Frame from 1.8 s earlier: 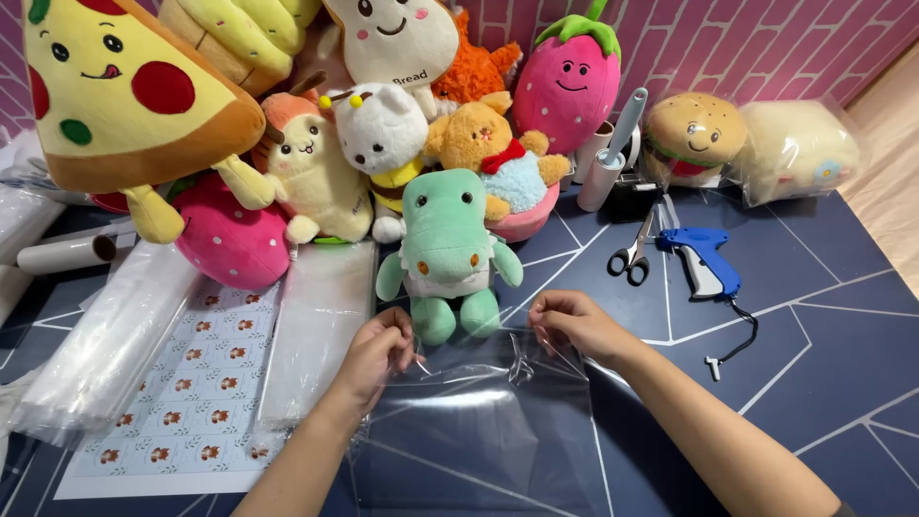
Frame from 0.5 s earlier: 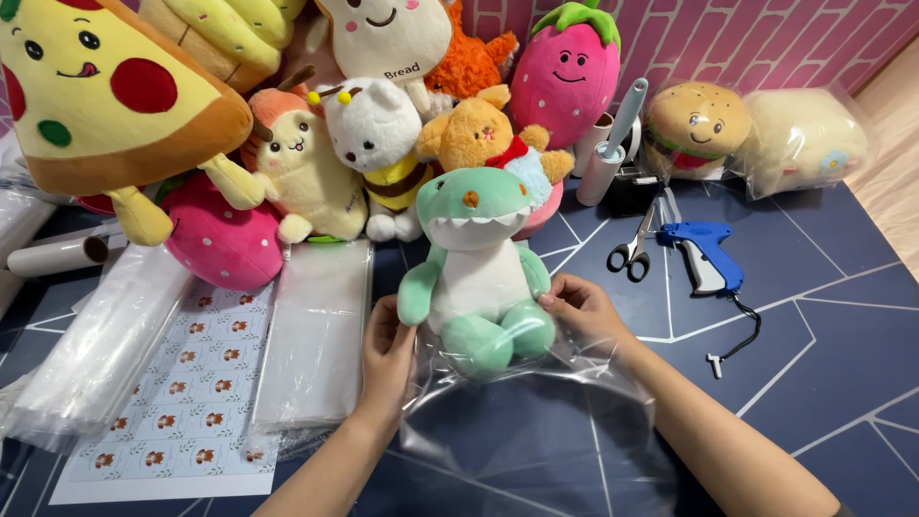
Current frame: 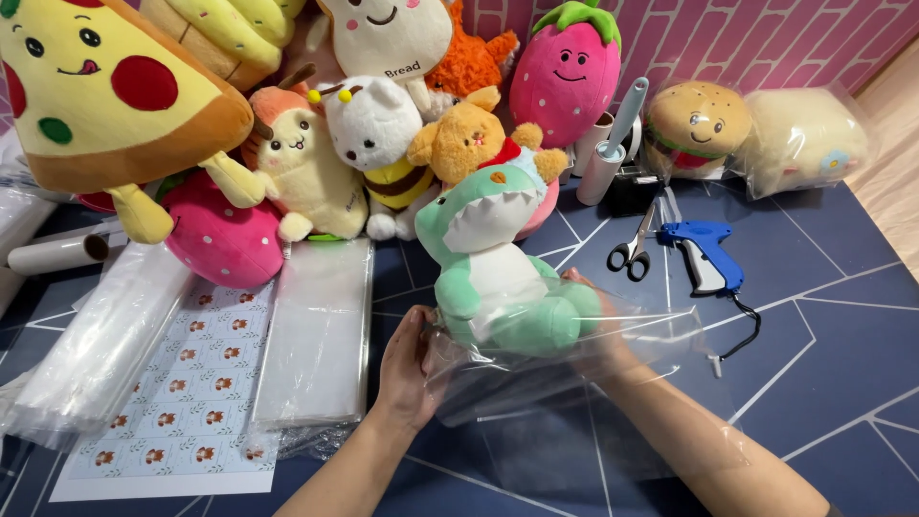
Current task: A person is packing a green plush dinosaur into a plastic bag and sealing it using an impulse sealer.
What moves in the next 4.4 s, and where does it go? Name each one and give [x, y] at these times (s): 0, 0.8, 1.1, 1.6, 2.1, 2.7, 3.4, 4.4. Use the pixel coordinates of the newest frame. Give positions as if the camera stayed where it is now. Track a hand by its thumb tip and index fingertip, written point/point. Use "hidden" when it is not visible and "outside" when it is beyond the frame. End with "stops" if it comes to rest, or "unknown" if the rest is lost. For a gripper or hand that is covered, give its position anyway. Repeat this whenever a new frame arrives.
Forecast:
green plush dinosaur: [498, 266] [489, 258] [478, 261] [497, 321] [525, 357] [541, 359] [537, 384] [545, 371]
clear plastic bag: [560, 376] [553, 370] [546, 365] [553, 420] [555, 443] [567, 435] [535, 434] [536, 424]
left hand: [417, 312]/[433, 328] [413, 315]/[422, 314] [422, 303]/[424, 306] [422, 310]/[432, 287] [435, 321]/[440, 288] [455, 331]/[468, 301] [433, 342]/[441, 351] [458, 362]/[481, 339]
right hand: [569, 273]/[562, 287] [553, 291]/[555, 284] [540, 279]/[547, 271] [537, 274]/[536, 287] [541, 283]/[534, 296] [566, 280]/[563, 318] [590, 276]/[581, 318] [608, 283]/[592, 326]

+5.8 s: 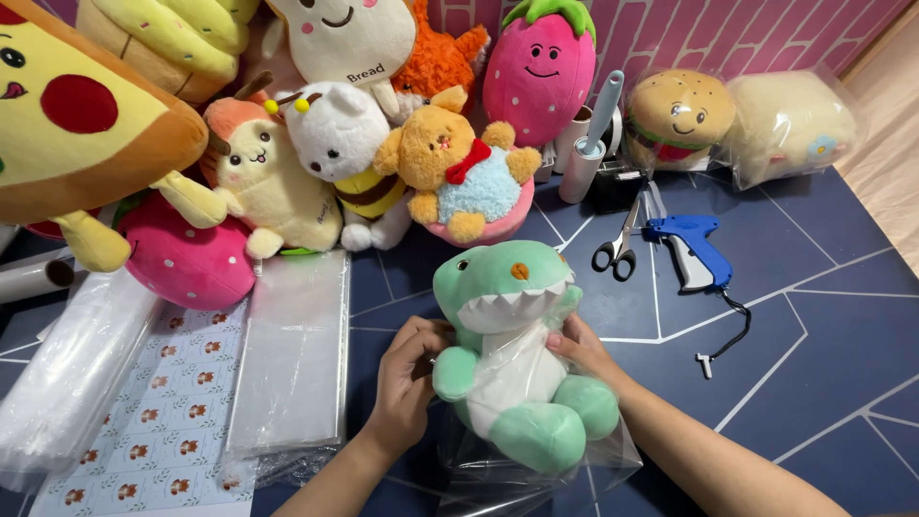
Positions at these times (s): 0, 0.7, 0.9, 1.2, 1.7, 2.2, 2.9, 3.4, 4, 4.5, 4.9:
green plush dinosaur: [517, 356] [510, 339] [517, 349] [517, 362] [509, 405] [497, 395] [551, 421] [534, 368] [523, 374] [524, 371] [528, 351]
clear plastic bag: [534, 419] [543, 410] [548, 411] [534, 410] [497, 449] [461, 452] [465, 422] [471, 322] [457, 333] [447, 336] [449, 325]
left hand: [444, 365]/[449, 370] [452, 369]/[441, 366] [451, 372]/[447, 372] [433, 340]/[428, 353] [419, 330]/[438, 338] [422, 345]/[422, 360] [435, 339]/[442, 320] [435, 490]/[429, 494] [378, 389]/[379, 388] [317, 375]/[271, 351] [294, 425]/[292, 432]
right hand: [550, 337]/[539, 302] [541, 321]/[541, 314] [543, 321]/[544, 326] [563, 335]/[545, 312] [575, 359]/[535, 348] [578, 333]/[550, 328] [614, 412]/[597, 344] [582, 399]/[604, 355] [578, 404]/[576, 342] [574, 411]/[575, 339] [564, 418]/[568, 341]

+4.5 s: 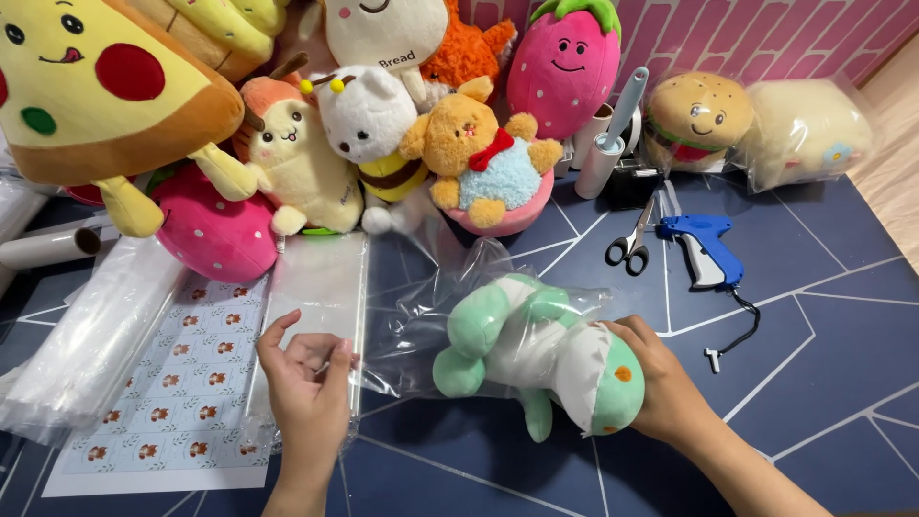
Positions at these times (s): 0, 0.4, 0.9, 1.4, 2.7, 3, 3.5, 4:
green plush dinosaur: [540, 356] [546, 337] [531, 329] [530, 320] [484, 342] [477, 334] [482, 321] [492, 329]
clear plastic bag: [467, 319] [469, 307] [473, 303] [444, 273] [466, 301] [466, 304] [490, 330] [496, 335]
left hand: [344, 344]/[302, 319] [323, 388]/[321, 395] [505, 388]/[492, 376] [480, 398]/[479, 398] [489, 443]/[411, 338] [502, 417]/[441, 351] [488, 400]/[431, 351] [468, 393]/[470, 390]
right hand: [588, 398]/[592, 327] [579, 402]/[586, 329] [568, 407]/[577, 333] [540, 411]/[551, 337] [564, 363]/[562, 368] [552, 380]/[539, 380] [549, 459]/[536, 456] [533, 424]/[563, 313]

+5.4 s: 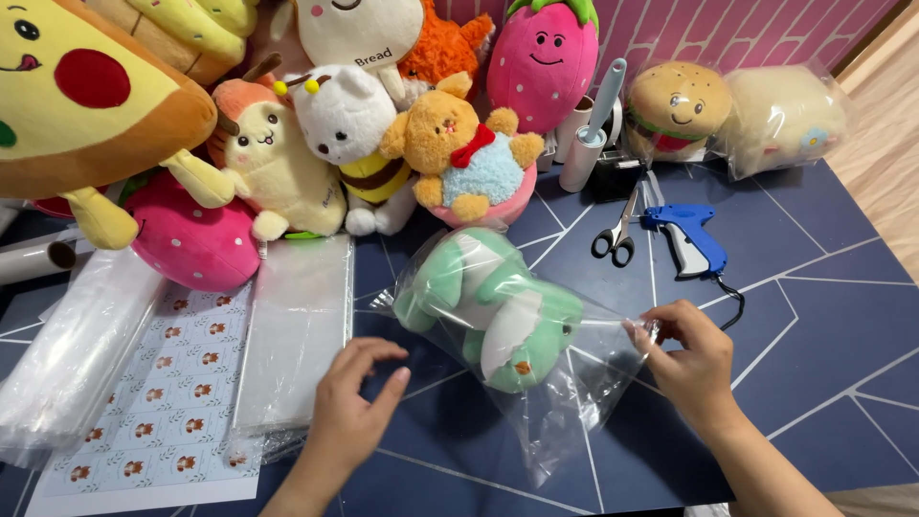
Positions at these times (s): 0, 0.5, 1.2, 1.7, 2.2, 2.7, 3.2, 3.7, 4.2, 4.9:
green plush dinosaur: [488, 307] [505, 313] [526, 326] [532, 326] [542, 341] [550, 318] [527, 309] [548, 298] [559, 294] [533, 336]
clear plastic bag: [520, 333] [540, 330] [550, 327] [555, 327] [567, 338] [553, 321] [539, 326] [556, 315] [568, 323] [556, 359]
left hand: [403, 372]/[406, 357] [410, 356]/[417, 336] [409, 377]/[397, 324] [457, 375]/[450, 297] [450, 398]/[444, 319] [423, 358]/[406, 297] [591, 445]/[533, 448] [569, 444]/[550, 456] [579, 482]/[560, 488] [463, 380]/[449, 322]
right hand: [630, 326]/[643, 326] [632, 417]/[613, 422] [731, 380]/[690, 403] [582, 334]/[587, 294] [582, 378]/[580, 321] [583, 369]/[589, 313] [552, 368]/[571, 314] [564, 330]/[565, 308] [581, 317]/[571, 289] [569, 348]/[571, 311]

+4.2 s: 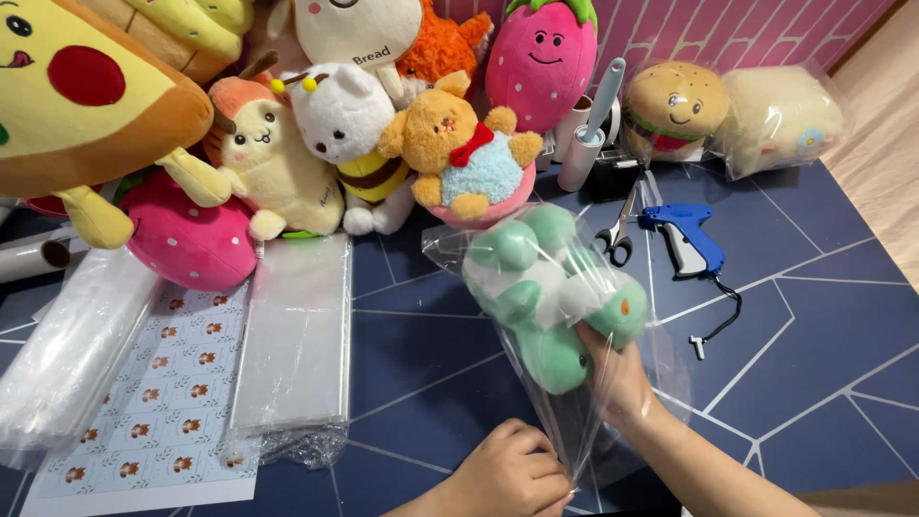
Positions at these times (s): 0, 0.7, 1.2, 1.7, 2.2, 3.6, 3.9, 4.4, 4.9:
green plush dinosaur: [554, 294] [529, 336] [516, 328] [515, 306] [518, 307] [520, 364] [523, 383] [544, 424] [509, 372]
clear plastic bag: [563, 323] [552, 359] [537, 352] [529, 319] [530, 312] [537, 347] [535, 357] [551, 389] [506, 357]
left hand: [573, 483]/[554, 488] [458, 380]/[444, 322] [464, 371]/[457, 317] [450, 364]/[442, 323] [482, 382]/[471, 353] [424, 303]/[430, 251] [468, 330]/[501, 284] [502, 420]/[511, 302] [416, 303]/[441, 309]
right hand: [576, 318]/[567, 290] [564, 348]/[566, 311] [555, 355]/[540, 337] [569, 324]/[554, 296] [574, 316]/[551, 290] [598, 335]/[530, 282] [657, 235]/[653, 189] [628, 421]/[587, 311] [624, 291]/[596, 287]

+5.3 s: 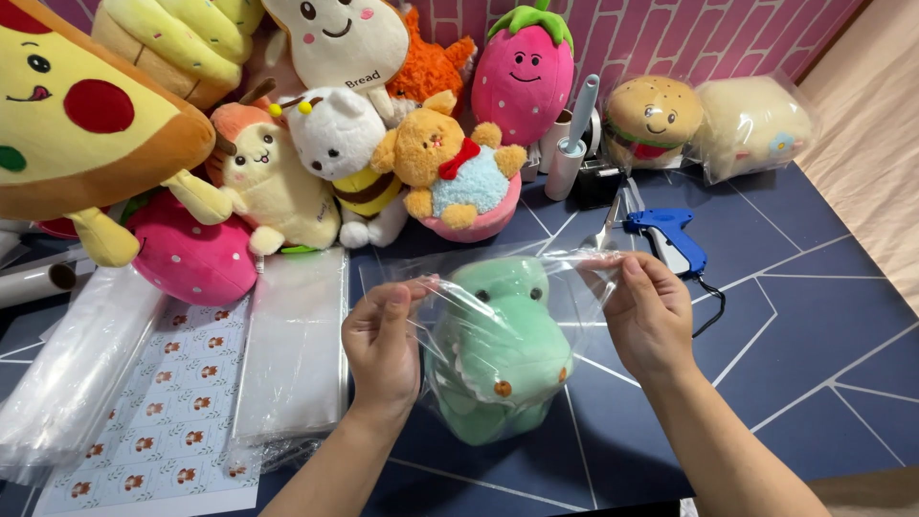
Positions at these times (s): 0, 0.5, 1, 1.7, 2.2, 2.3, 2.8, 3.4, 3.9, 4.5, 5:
green plush dinosaur: [497, 349] [494, 341] [485, 342] [491, 363] [498, 305] [497, 303] [496, 308] [473, 305] [529, 338] [503, 375] [497, 389]
clear plastic bag: [500, 333] [499, 324] [488, 327] [489, 340] [495, 294] [497, 294] [496, 296] [505, 286] [547, 325] [539, 379] [536, 391]
left hand: [398, 287]/[420, 295] [413, 276]/[424, 264] [365, 257]/[387, 254] [344, 247]/[373, 255] [362, 245]/[388, 250] [366, 256]/[393, 260] [376, 260]/[393, 257] [436, 201]/[459, 193] [545, 263]/[560, 235] [595, 500]/[622, 483] [409, 378]/[451, 328]
right hand: [631, 258]/[605, 264] [617, 264]/[593, 240] [610, 242]/[601, 224] [590, 230]/[580, 237] [615, 224]/[599, 232] [616, 231]/[595, 244] [629, 233]/[621, 223] [654, 253]/[648, 238] [654, 323]/[627, 319] [583, 378]/[567, 337] [537, 407]/[546, 342]

